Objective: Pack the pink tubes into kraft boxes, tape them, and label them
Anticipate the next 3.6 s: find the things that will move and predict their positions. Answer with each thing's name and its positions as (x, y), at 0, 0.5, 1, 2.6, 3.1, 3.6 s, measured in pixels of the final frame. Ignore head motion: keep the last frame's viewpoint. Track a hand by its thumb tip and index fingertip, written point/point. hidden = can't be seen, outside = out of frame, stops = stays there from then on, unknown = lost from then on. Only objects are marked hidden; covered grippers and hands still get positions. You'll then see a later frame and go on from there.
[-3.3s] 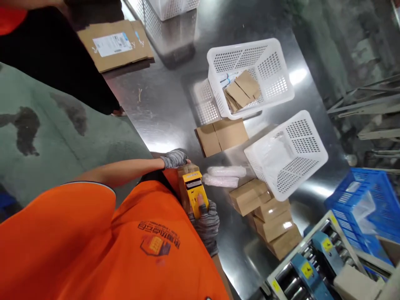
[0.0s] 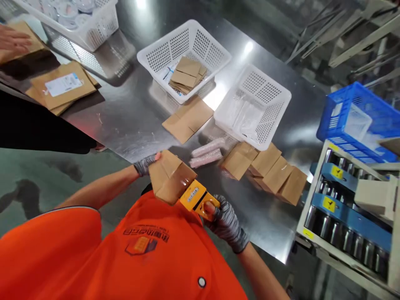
yellow tape dispenser: (198, 200) (175, 171) (183, 181) (191, 213) (180, 230) (182, 224)
small kraft box: (170, 176) (162, 164) (170, 171) (176, 183) (175, 184) (180, 181)
left hand: (169, 153)/(176, 169) (164, 168)/(174, 150) (162, 174)/(177, 162) (165, 191)/(185, 179) (161, 187)/(184, 181) (166, 189)/(189, 174)
right hand: (202, 199)/(204, 207) (177, 191)/(177, 176) (189, 202)/(188, 185) (191, 228)/(189, 215) (174, 253)/(178, 233) (188, 218)/(191, 211)

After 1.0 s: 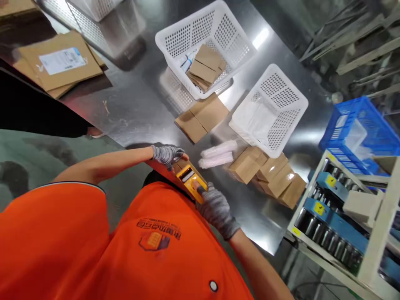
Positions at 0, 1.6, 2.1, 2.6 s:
yellow tape dispenser: (193, 181) (196, 210) (184, 225) (187, 221)
small kraft box: (178, 168) (183, 181) (182, 181) (189, 180)
left hand: (170, 171)/(185, 160) (172, 188)/(191, 177) (169, 184)/(191, 179) (174, 187)/(198, 173)
right hand: (199, 202)/(196, 185) (196, 225)/(194, 212) (179, 246)/(182, 228) (194, 216)/(196, 209)

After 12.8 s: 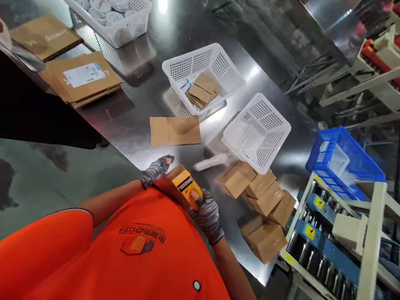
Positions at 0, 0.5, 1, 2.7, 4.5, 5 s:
yellow tape dispenser: (188, 188) (186, 187) (197, 199) (200, 201) (220, 228) (192, 195)
small kraft box: hidden (175, 175) hidden (185, 193) (180, 190) hidden
right hand: (191, 203)/(189, 192) (188, 201)/(186, 190) (200, 213)/(198, 203) (201, 217)/(200, 205) (227, 234)/(222, 236) (194, 215)/(192, 199)

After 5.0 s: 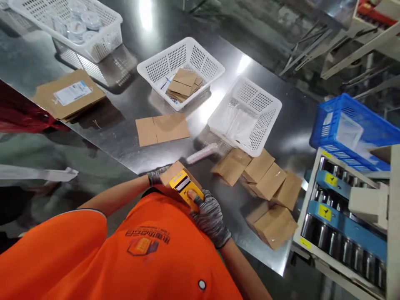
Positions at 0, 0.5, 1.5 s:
yellow tape dispenser: (186, 188) (176, 179) hidden
right hand: (190, 208)/(186, 193) (179, 194)/(177, 180) unknown

